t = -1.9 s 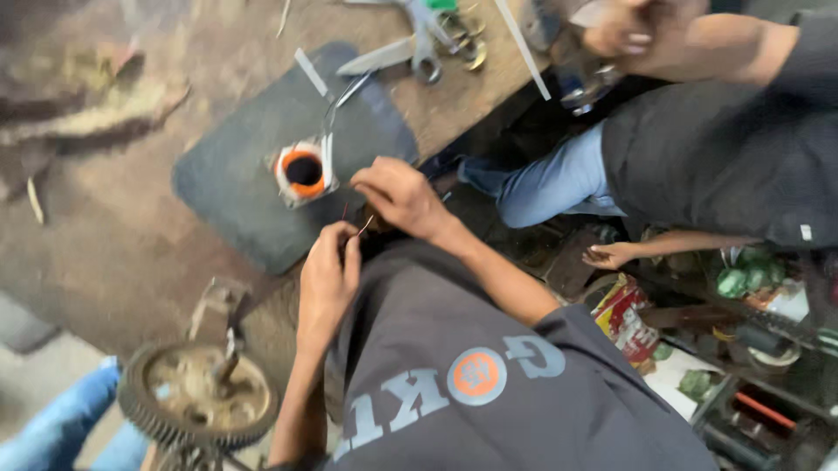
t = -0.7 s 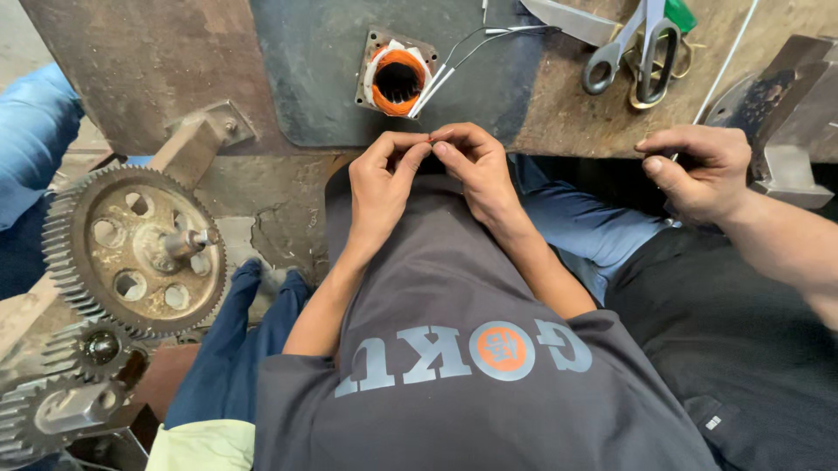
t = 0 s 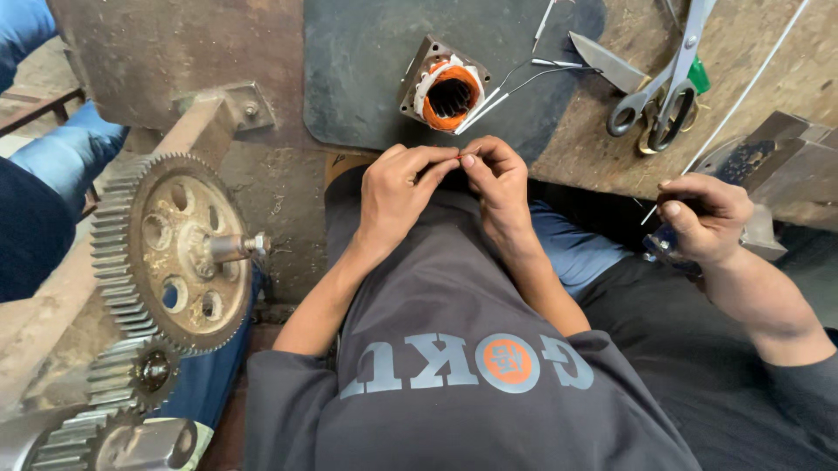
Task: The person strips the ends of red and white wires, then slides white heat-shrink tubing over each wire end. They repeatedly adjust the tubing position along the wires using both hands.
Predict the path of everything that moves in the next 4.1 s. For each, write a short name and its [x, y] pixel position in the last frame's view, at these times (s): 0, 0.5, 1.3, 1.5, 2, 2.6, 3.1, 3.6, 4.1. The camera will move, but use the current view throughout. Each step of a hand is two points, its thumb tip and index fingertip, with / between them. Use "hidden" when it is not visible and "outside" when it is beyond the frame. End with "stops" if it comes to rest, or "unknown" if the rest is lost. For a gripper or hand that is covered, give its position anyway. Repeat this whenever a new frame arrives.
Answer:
red wire: [458, 154] [427, 163] [438, 164] [441, 162] [452, 180] [453, 147] [452, 134] [442, 153] [457, 149]
left hand: [452, 166]/[450, 153] [443, 158]/[442, 150] [435, 155]/[430, 150] [431, 161]/[428, 153] [442, 161]/[437, 155] [453, 161]/[445, 154] [450, 159]/[444, 153] stops
right hand: [468, 161]/[470, 156] [462, 172]/[462, 165] [447, 175]/[441, 170] [455, 156]/[457, 149] [456, 183]/[460, 177] [626, 182]/[627, 160] [651, 195]/[652, 175] [645, 196]/[644, 177] [661, 178]/[678, 131]

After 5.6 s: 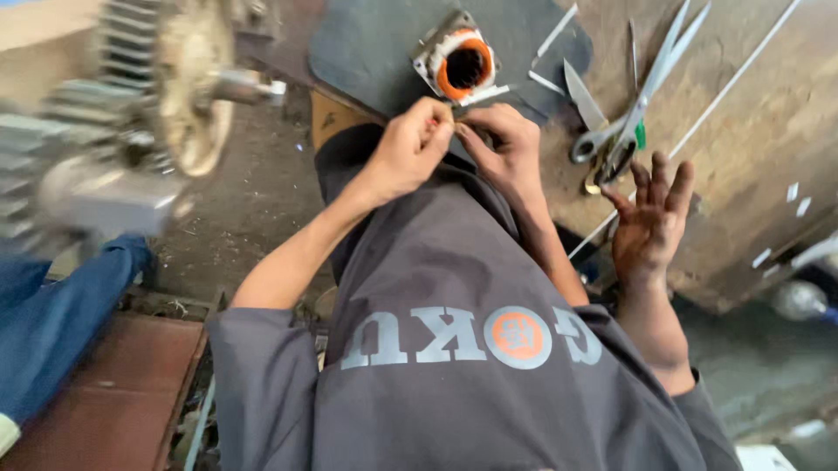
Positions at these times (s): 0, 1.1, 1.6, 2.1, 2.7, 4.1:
red wire: [436, 123] [437, 153] [437, 149] [435, 147] [455, 160] [456, 162]
left hand: [452, 127]/[448, 128] [456, 155]/[455, 145] [451, 149]/[444, 143] [452, 147]/[447, 144] [452, 158]/[448, 149] [452, 160]/[448, 151]
right hand: [459, 134]/[464, 125] [464, 168]/[462, 162] [458, 167]/[460, 158] [457, 171]/[461, 162] [466, 161]/[470, 154] [464, 173]/[468, 163]

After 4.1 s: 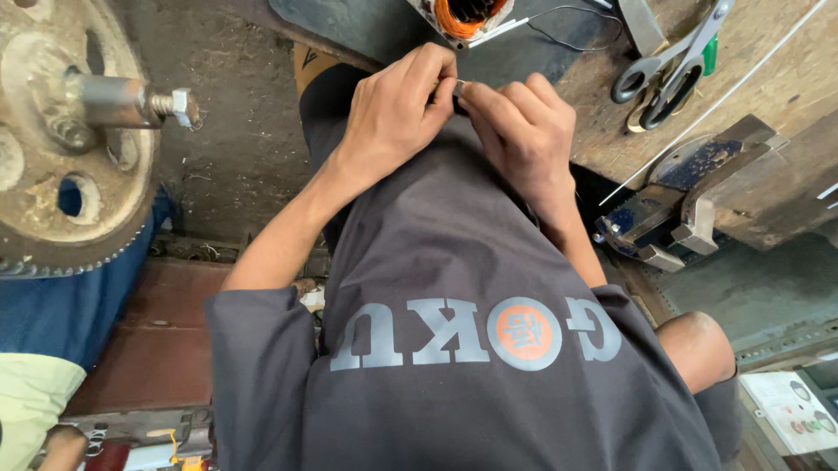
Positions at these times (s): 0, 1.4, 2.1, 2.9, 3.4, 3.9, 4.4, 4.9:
red wire: [456, 86] [448, 84] [455, 76] [451, 67] [460, 76] [455, 79] [453, 72] [458, 87]
right hand: [467, 100]/[470, 88] [467, 96]/[469, 87] [462, 108]/[466, 95] [467, 78]/[473, 65] [475, 82]/[482, 73] [470, 93]/[470, 85] [473, 76]/[474, 66] [473, 92]/[477, 86]

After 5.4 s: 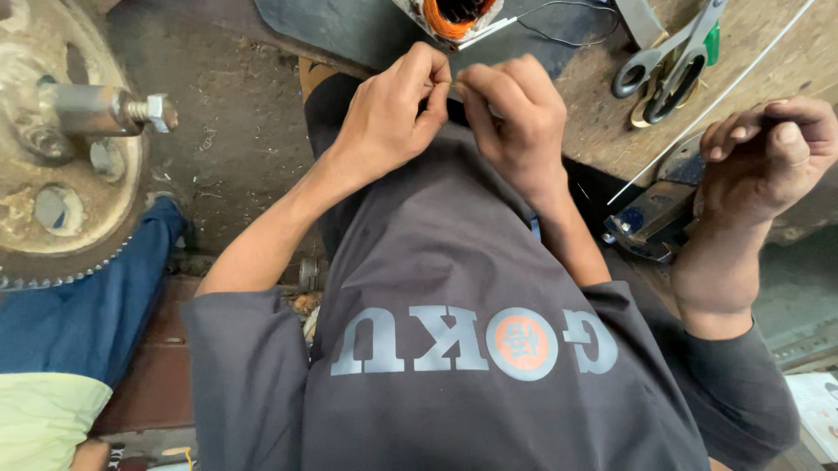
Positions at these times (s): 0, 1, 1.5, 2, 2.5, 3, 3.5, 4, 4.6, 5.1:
red wire: [445, 85] [444, 77] [423, 65] [436, 51] [453, 54] [441, 53] [415, 52] [420, 47] [424, 53] [427, 49]
grey-handled scissors: [681, 50] [681, 50] [681, 50] [681, 50] [681, 50] [619, 53] [641, 44] [527, 158] [495, 84] [505, 70]
left hand: [444, 89]/[433, 81] [439, 89]/[432, 76] [447, 84]/[445, 64] [459, 80]/[446, 17] [463, 67]/[464, 41] [457, 63]/[457, 47] [451, 57]/[447, 48] [455, 60]/[452, 53] [448, 77]/[456, 52] [453, 68]/[456, 45]
right hand: [466, 90]/[468, 80] [459, 85]/[464, 71] [464, 82]/[470, 72] [481, 73]/[483, 74] [603, 34]/[660, 16] [616, 95]/[694, 47] [630, 76]/[664, 45] [504, 236]/[507, 159] [446, 171]/[484, 106] [455, 154]/[502, 97]

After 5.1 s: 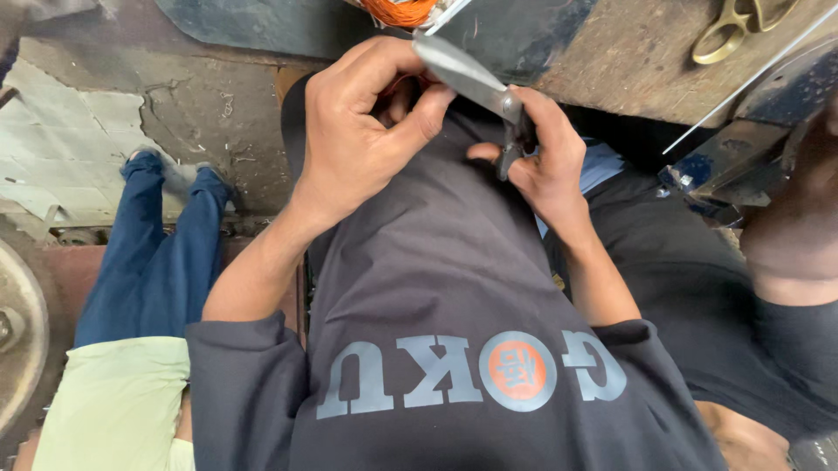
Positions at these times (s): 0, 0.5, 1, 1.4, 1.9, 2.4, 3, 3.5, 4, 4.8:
red wire: [403, 81] [425, 93] [398, 102] [432, 163] [431, 175] [434, 183] [445, 198] [391, 151] [382, 180] [480, 112]
grey-handled scissors: [504, 107] [747, 80] [782, 134] [826, 203] stops
white heat-shrink tube: hidden hidden hidden hidden hidden [659, 30] [572, 123] [448, 141] [543, 57] [586, 41]
left hand: [441, 96]/[439, 72] [424, 116]/[422, 63] [411, 127]/[417, 113] [409, 125]/[423, 119] [403, 120]/[423, 114] [393, 109]/[410, 105] [394, 142]/[396, 114] [352, 207]/[401, 189] [370, 193]/[365, 170] [454, 218]/[446, 221]
right hand: [469, 159]/[523, 90] [655, 24]/outside outside outside outside outside outside outside outside outside

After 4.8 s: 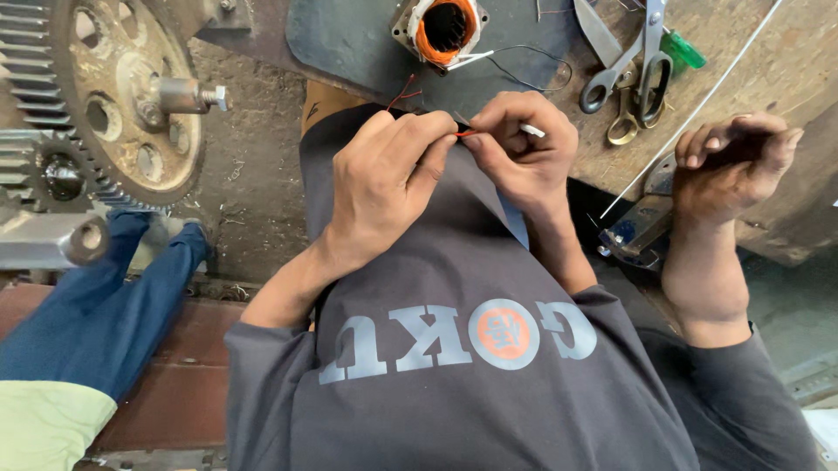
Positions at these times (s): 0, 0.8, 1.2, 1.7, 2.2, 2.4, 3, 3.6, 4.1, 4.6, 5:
red wire: [461, 133] [425, 127] [409, 133] [395, 133] [388, 131] [386, 133] [422, 105] [430, 100] [425, 110] [438, 122] [457, 164]
white heat-shrink tube: [529, 130] [544, 92] [552, 71] [513, 73] [507, 68] [502, 65] [503, 68] [486, 82] [498, 94] [486, 108] [503, 166]
left hand: [450, 138]/[447, 126] [440, 124]/[429, 114] [432, 127]/[421, 120] [421, 121]/[415, 120] [416, 116]/[409, 112] [415, 113]/[404, 111] [419, 107]/[405, 103] [430, 111]/[419, 96] [436, 118]/[420, 91] [454, 123]/[439, 85] [474, 169]/[470, 154]
right hand: [799, 146]/[737, 140] [777, 136]/[735, 138] [790, 131]/[747, 130] [785, 120]/[761, 118] [798, 122]/[763, 114] [783, 117]/[764, 111] [780, 118]/[760, 118] [738, 126]/[724, 126] [477, 104]/[495, 85] [472, 117]/[482, 95] [596, 169]/[568, 167]

